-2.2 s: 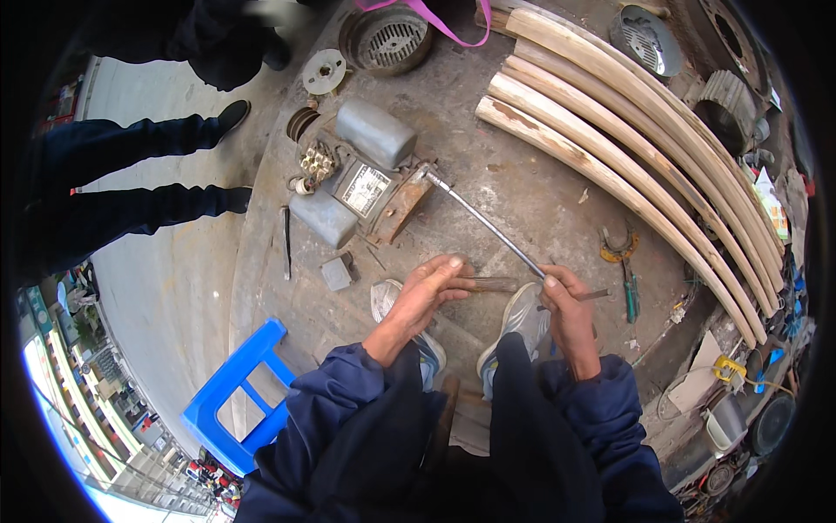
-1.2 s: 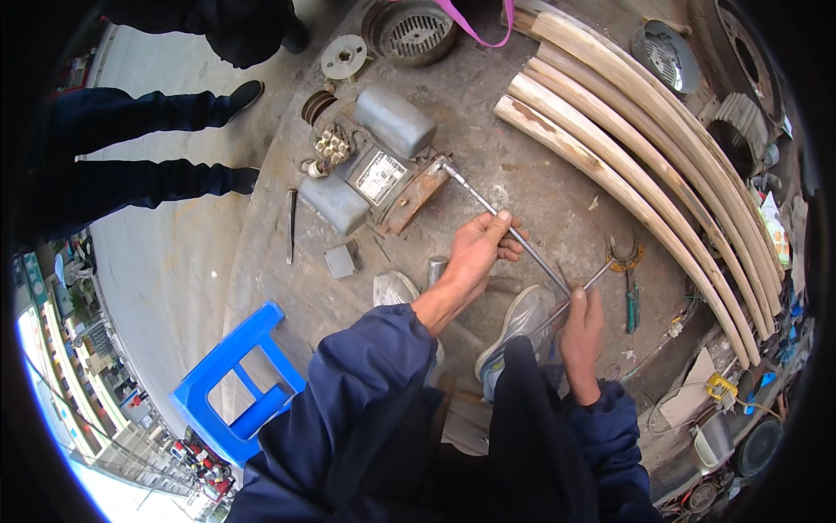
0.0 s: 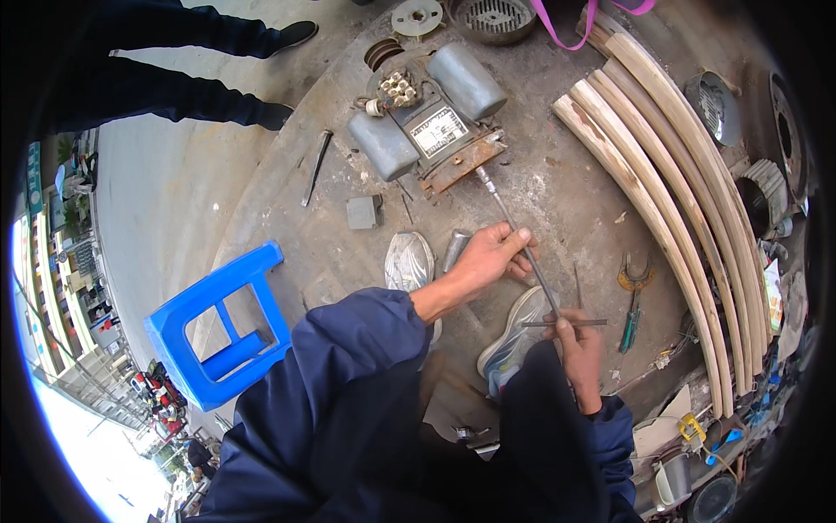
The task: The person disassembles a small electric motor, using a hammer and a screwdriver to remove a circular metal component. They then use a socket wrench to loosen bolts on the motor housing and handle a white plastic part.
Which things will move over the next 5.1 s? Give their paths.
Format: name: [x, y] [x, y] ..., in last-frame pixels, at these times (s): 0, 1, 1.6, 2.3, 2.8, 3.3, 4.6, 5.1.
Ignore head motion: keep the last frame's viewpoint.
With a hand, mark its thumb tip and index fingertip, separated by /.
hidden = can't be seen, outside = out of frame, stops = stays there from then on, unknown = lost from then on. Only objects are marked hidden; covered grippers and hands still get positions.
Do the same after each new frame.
T-handle socket wrench: [525, 247] [482, 259] [481, 257] [484, 257] [471, 266] [474, 262] stops
left hand: [528, 229]/[535, 244] [479, 249]/[488, 258] [478, 250]/[488, 259] [480, 246]/[490, 255] [473, 248]/[482, 258] [478, 240]/[479, 256] [472, 226]/[478, 244] [468, 224]/[476, 241]
right hand: [563, 318]/[554, 314] [524, 324]/[519, 319] [525, 329]/[524, 319] [530, 325]/[528, 321] [510, 327]/[507, 324] [520, 326]/[505, 343] [532, 319]/[514, 336] [527, 324]/[515, 337]

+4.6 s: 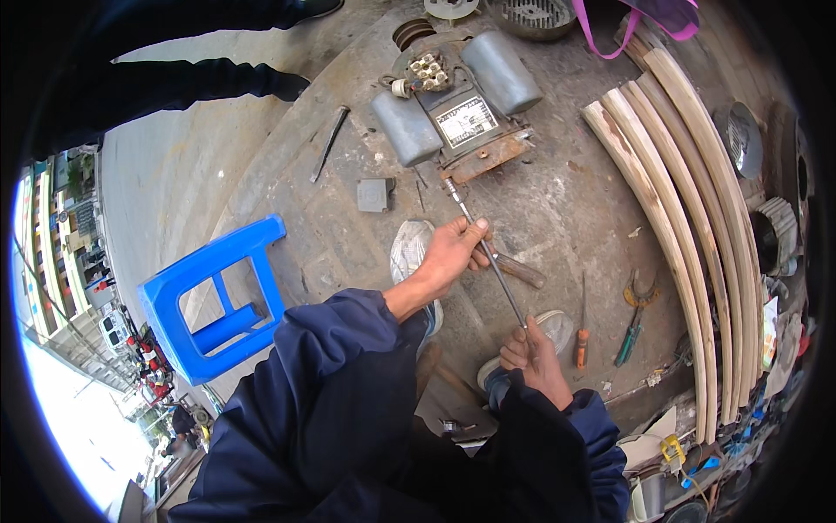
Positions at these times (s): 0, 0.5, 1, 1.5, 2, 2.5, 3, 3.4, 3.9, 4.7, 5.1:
left hand: [484, 222]/[487, 240] [480, 219]/[486, 237] [478, 216]/[482, 234] [479, 213]/[484, 231] [480, 212]/[485, 229] [476, 212]/[480, 229] [473, 212]/[476, 229] [469, 209]/[471, 226] [469, 208]/[472, 224] stops
right hand: [533, 321]/[513, 337] [528, 326]/[514, 338] [526, 324]/[508, 346] [520, 329]/[517, 325] [535, 321]/[533, 324] [526, 323]/[511, 329] [521, 331]/[526, 324] [517, 319]/[498, 329] [520, 329]/[529, 319] [524, 317]/[514, 329] [518, 321]/[504, 327]

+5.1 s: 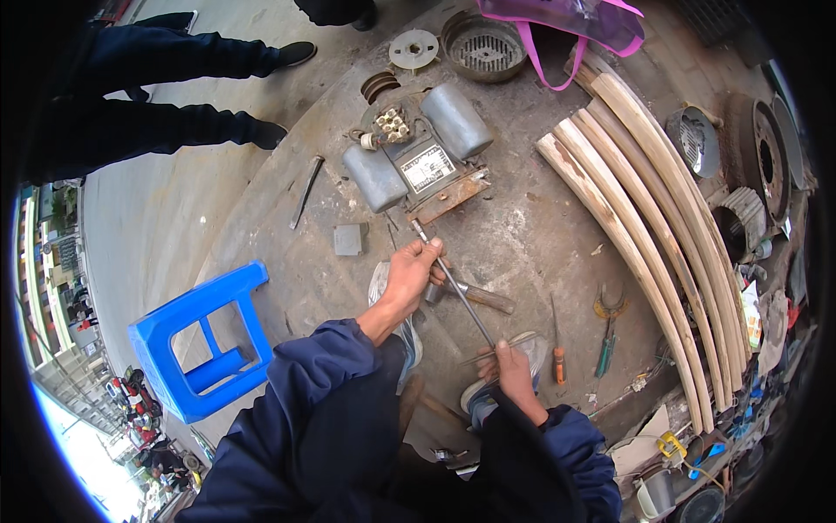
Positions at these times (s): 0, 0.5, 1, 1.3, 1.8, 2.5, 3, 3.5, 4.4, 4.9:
right hand: [494, 345]/[482, 353] [496, 356]/[510, 335] [503, 341]/[491, 352] [494, 353]/[497, 340] [499, 346]/[510, 333] [512, 331]/[496, 342] [498, 361]/[504, 335] [509, 339]/[490, 349] [511, 331]/[501, 335] [504, 328]/[494, 342]

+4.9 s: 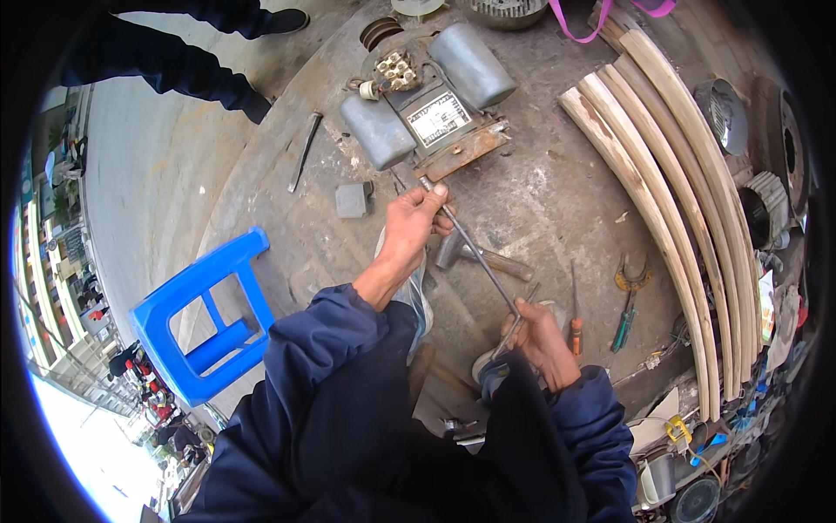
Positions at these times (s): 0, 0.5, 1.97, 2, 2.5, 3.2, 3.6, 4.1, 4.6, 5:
T-handle socket wrench: [474, 247] [535, 249] [539, 208] [540, 209] [541, 206] stops
left hand: [441, 186]/[446, 201] [526, 202]/[531, 209] [528, 167]/[535, 177] [528, 166]/[535, 177] [527, 164]/[533, 179] [530, 159]/[535, 174] stops
right hand: [518, 297]/[508, 311] [558, 319]/[553, 312] [583, 272]/[569, 285] [583, 271]/[569, 284] [565, 280]/[579, 261] [605, 271]/[590, 259] [602, 275]/[592, 278] [584, 267]/[580, 277] [576, 279]/[586, 259] [585, 271]/[575, 261]

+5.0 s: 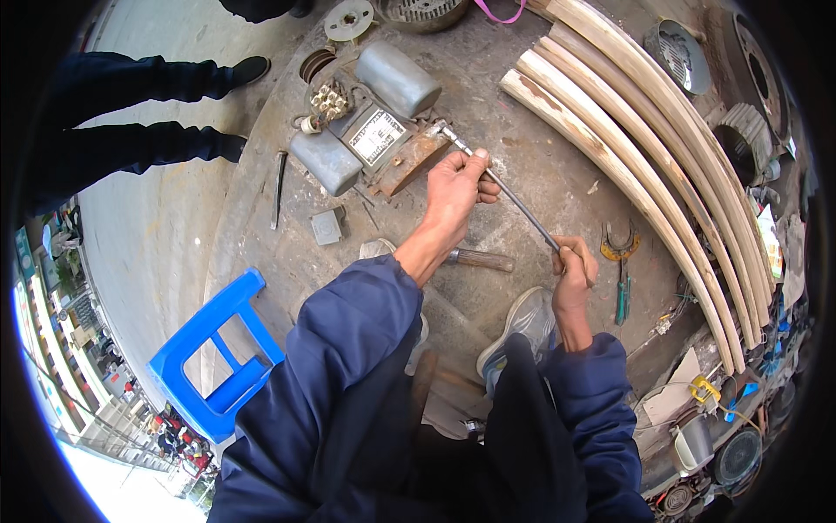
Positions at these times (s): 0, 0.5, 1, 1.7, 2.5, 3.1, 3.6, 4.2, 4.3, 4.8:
T-handle socket wrench: [506, 190] [505, 193] [489, 243] [492, 244] [479, 222] [479, 214] [474, 222] stops
left hand: [483, 150]/[486, 166] [484, 153]/[488, 169] [433, 193]/[438, 189] [408, 151]/[409, 152] [387, 123]/[393, 134] [384, 126]/[394, 136] [386, 127]/[397, 136] [403, 145]/[407, 151] stops
right hand: [564, 250]/[552, 242] [568, 253]/[554, 252] [538, 295]/[527, 295] [520, 285]/[509, 285] [502, 262]/[496, 263] [505, 251]/[502, 252] [514, 242]/[493, 260] [530, 263]/[525, 262] [530, 259]/[517, 262] [521, 267]/[543, 254]

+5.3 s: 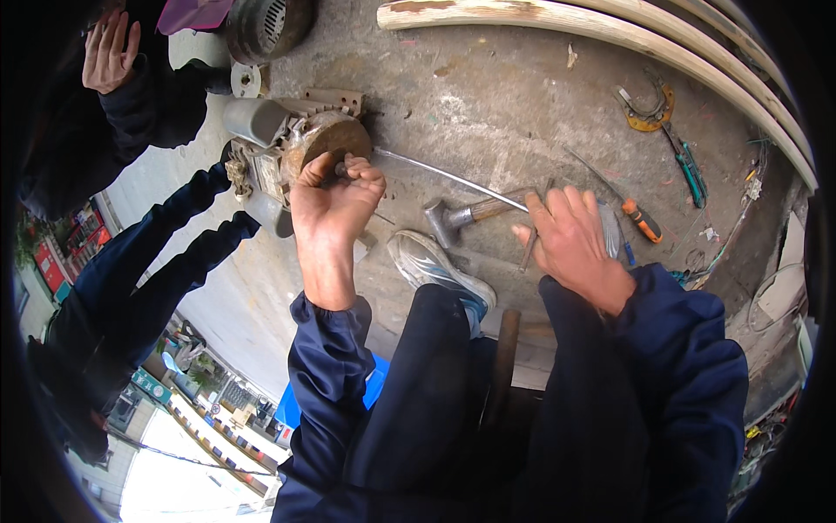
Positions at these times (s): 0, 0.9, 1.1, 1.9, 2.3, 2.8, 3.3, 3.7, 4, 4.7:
T-handle socket wrench: [457, 178] [455, 181] [458, 181] [449, 184] [450, 176] [448, 178] [497, 137] [570, 130] [589, 135] [443, 215]
left hand: [327, 157]/[338, 161] [330, 157]/[340, 154] [333, 158]/[343, 157] [328, 155]/[336, 156] [329, 152]/[334, 154] [323, 153]/[328, 159] [347, 151]/[354, 152] [373, 149]/[383, 145] [385, 190]/[398, 177] [415, 213]/[435, 208]
right hand: [538, 225]/[529, 192] [510, 189]/[488, 197] [514, 205]/[498, 200] [503, 218]/[491, 197] [503, 203]/[499, 193] [504, 192]/[493, 202] [567, 158]/[559, 164] [638, 155]/[635, 158] [662, 159]/[660, 170] [532, 246]/[528, 235]

